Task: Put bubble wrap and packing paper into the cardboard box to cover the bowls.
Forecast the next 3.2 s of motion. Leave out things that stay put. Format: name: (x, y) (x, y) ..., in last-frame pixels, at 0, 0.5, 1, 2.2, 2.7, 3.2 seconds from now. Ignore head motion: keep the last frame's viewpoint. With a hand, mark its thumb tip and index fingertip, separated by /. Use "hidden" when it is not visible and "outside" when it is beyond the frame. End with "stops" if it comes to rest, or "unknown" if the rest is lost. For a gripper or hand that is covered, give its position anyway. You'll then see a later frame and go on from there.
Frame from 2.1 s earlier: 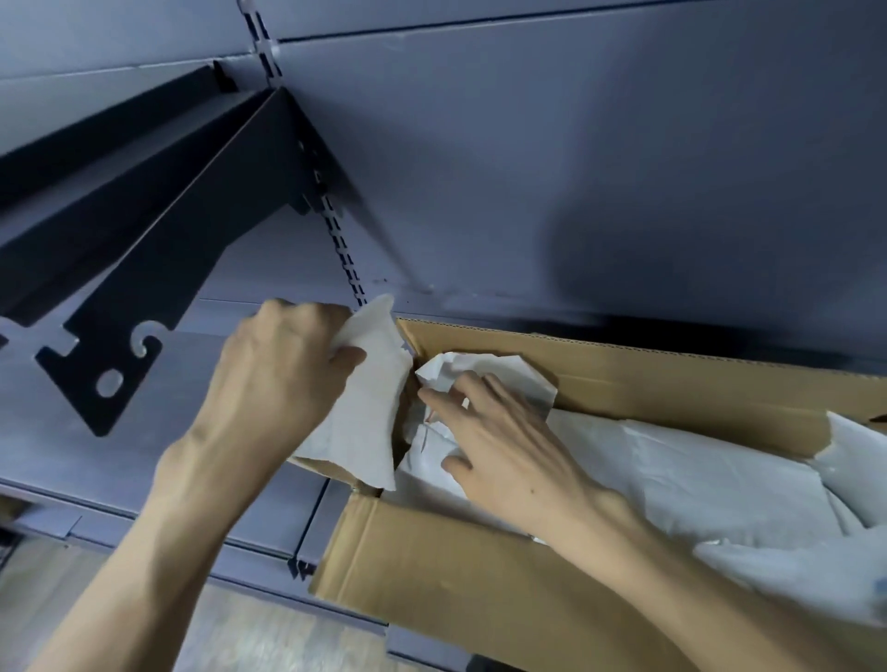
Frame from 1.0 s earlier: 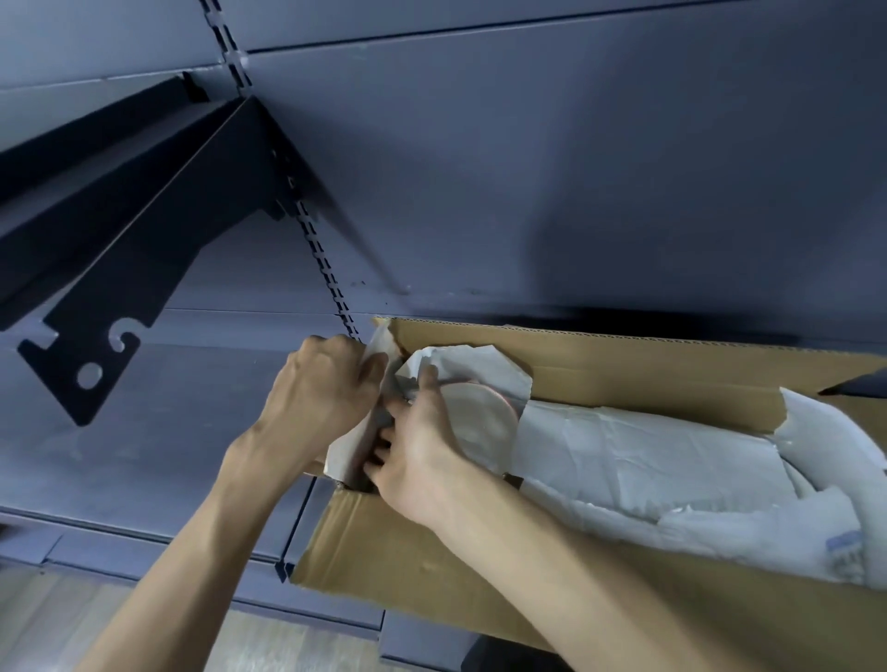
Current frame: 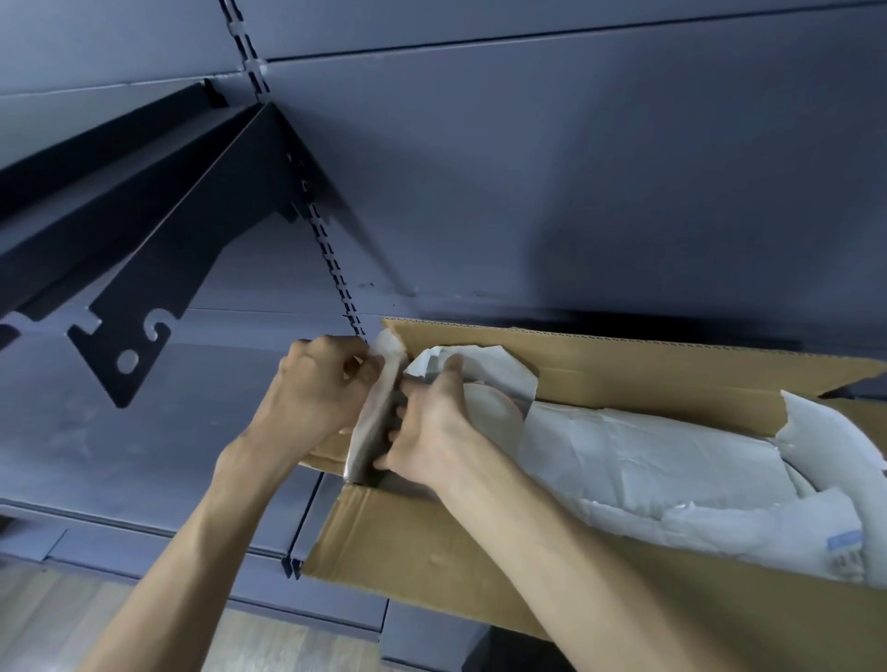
white packing paper sheet: (374, 407) (376, 409) (380, 407) (433, 423) (433, 423) (406, 396)
left hand: (374, 352)/(369, 379) (373, 358)/(362, 391) (368, 353)/(358, 386) (866, 401)/(862, 431) (776, 383)/(796, 386) (406, 388)/(380, 351)
right hand: (441, 344)/(373, 369) (434, 350)/(369, 366) (428, 339)/(368, 356) outside outside (487, 482)/(497, 374)

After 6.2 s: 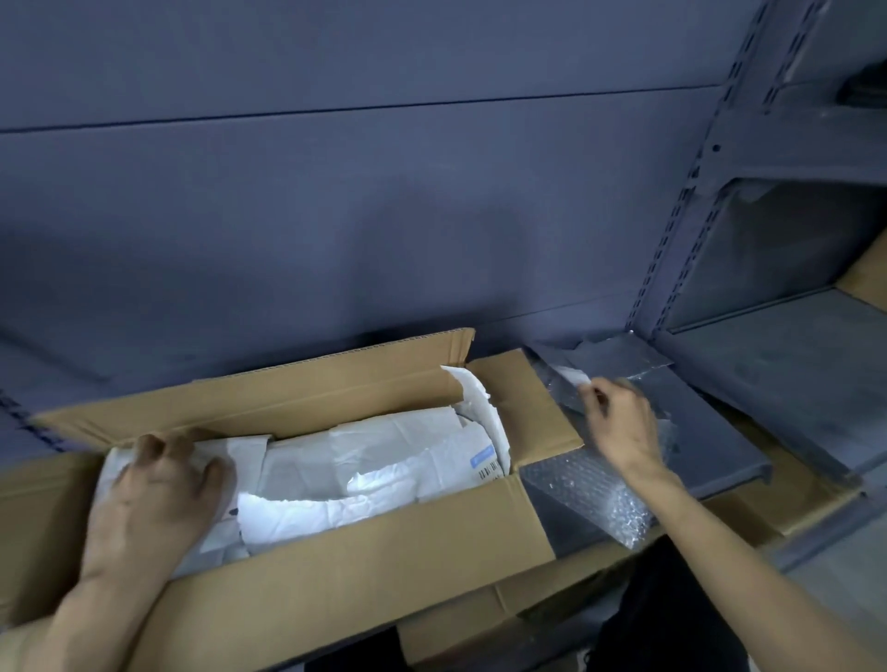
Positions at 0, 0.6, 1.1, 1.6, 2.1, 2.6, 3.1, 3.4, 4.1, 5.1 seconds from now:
shiny thin cushioning sheet: hidden (534, 282) (263, 380) (193, 458) (189, 467) (229, 482) (227, 484) (227, 495) (233, 503) (190, 494)

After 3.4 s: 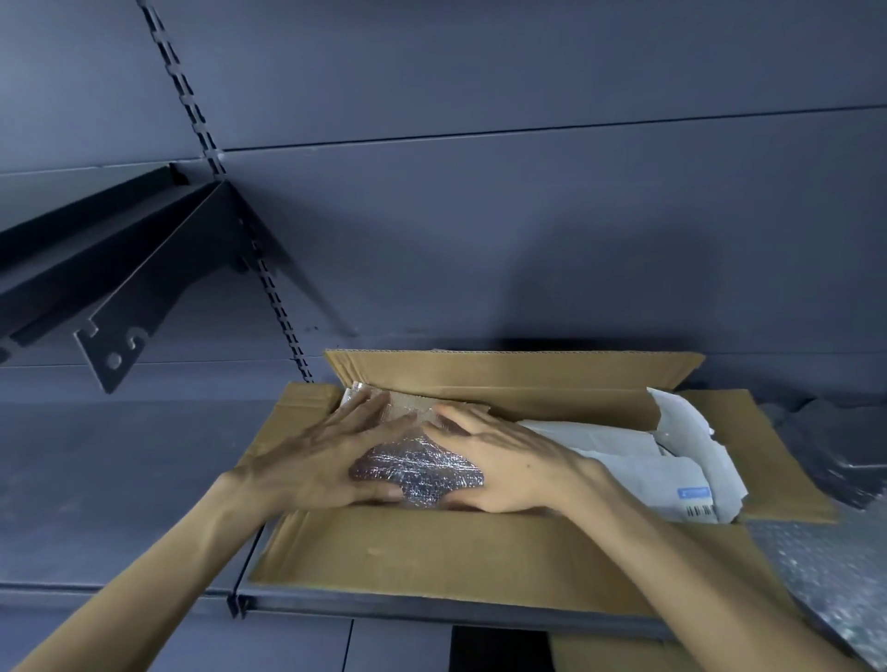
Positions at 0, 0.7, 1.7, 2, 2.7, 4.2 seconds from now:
torn white packing paper piece: (700, 446) (700, 446) (700, 446) (688, 444) (681, 473) (674, 467)
shiny thin cushioning sheet: (416, 454) (417, 462) (398, 445) stops
left hand: (400, 490)/(417, 413) (375, 495)/(416, 407) (642, 490)/(657, 431) (623, 483)/(632, 437) (675, 488)/(686, 423) (667, 493)/(679, 444)
right hand: (439, 496)/(419, 414) (445, 507)/(415, 403) (742, 416)/(714, 381) (711, 477)/(685, 408) (727, 448)/(703, 429) outside

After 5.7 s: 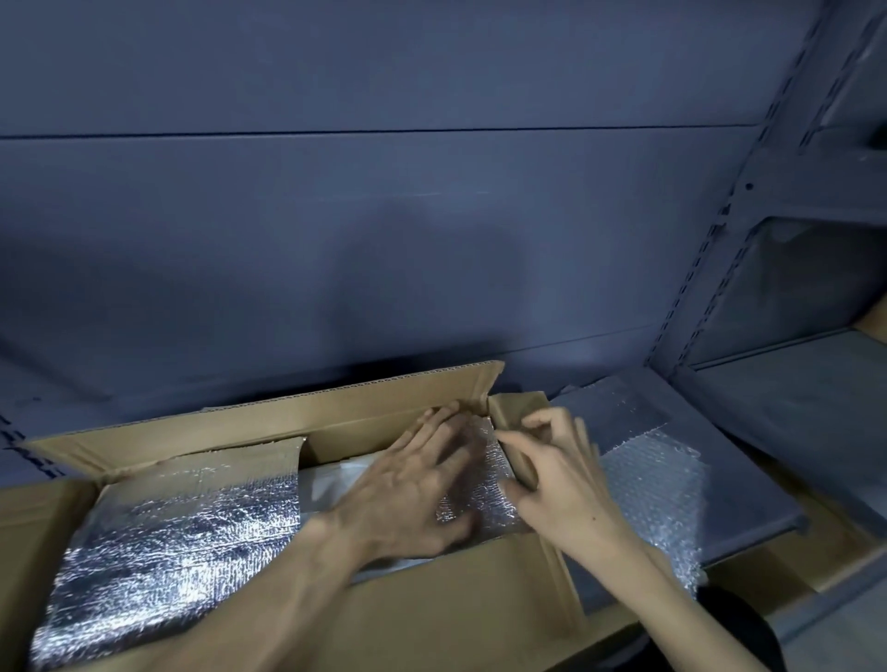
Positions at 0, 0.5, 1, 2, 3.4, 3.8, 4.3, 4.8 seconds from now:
shiny thin cushioning sheet: (610, 413) (610, 413) (610, 413) (610, 413) (614, 406) (534, 374) (386, 483) (363, 505)
left hand: (477, 515)/(482, 434) (491, 521)/(475, 433) (493, 532)/(479, 436) (484, 533)/(468, 423) (467, 445)/(462, 450) (413, 417)/(437, 408) (308, 432)/(332, 422) (340, 520)/(361, 464)
right hand: (498, 480)/(490, 431) (498, 522)/(482, 473) (493, 495)/(471, 454) (517, 521)/(467, 445) (595, 442)/(594, 443) (551, 412)/(553, 416) (340, 474)/(347, 487) (403, 505)/(383, 440)

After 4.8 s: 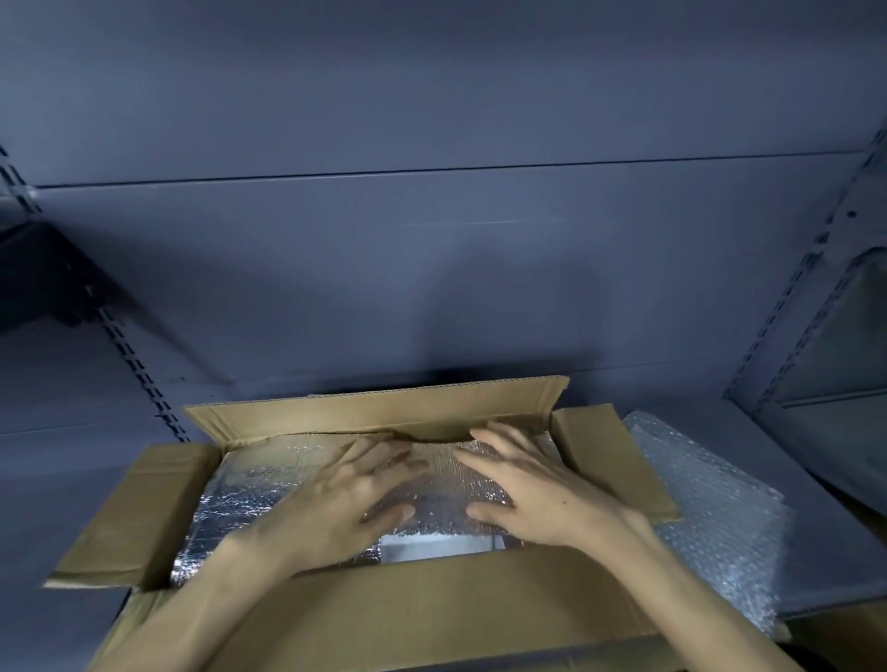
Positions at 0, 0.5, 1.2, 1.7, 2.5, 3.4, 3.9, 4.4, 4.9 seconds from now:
shiny thin cushioning sheet: (441, 489) (440, 497) (486, 510) stops
bubble wrap sheet: (710, 520) (710, 520) (710, 520) (716, 528) outside (507, 482) (509, 487) (503, 488) (503, 494)
left hand: (413, 507)/(432, 460) (408, 529)/(431, 478) (438, 485)/(445, 446) (602, 455)/(605, 426) (497, 374)/(468, 352) (430, 447)/(415, 385) (484, 514)/(484, 444) (464, 541)/(471, 445) (474, 554)/(479, 432)
right hand: (468, 503)/(452, 442) (473, 496)/(460, 453) (545, 434)/(527, 415) (718, 536)/(800, 548) (632, 400)/(657, 307) (556, 465)/(558, 401) (524, 484)/(505, 433) (536, 530)/(497, 441) (542, 539)/(489, 426)

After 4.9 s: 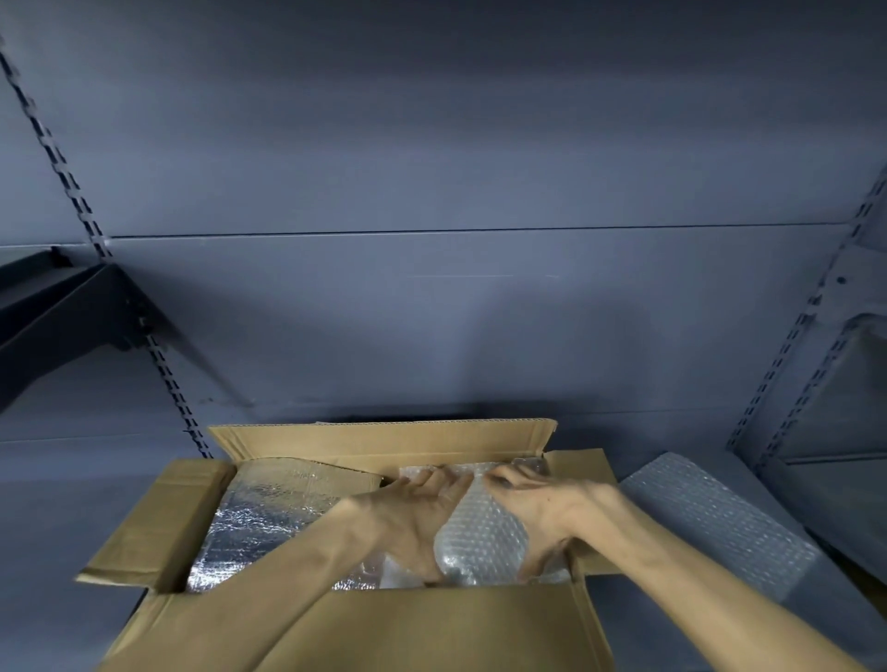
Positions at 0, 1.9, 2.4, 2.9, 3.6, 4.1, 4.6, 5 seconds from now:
bubble wrap sheet: (478, 529) hidden hidden (482, 541) (481, 533) (483, 530) (493, 545) (493, 545)
bubble wrap sheet: (721, 524) (721, 524) (721, 524) (721, 524) (721, 524) (721, 524) (718, 526) (722, 420)

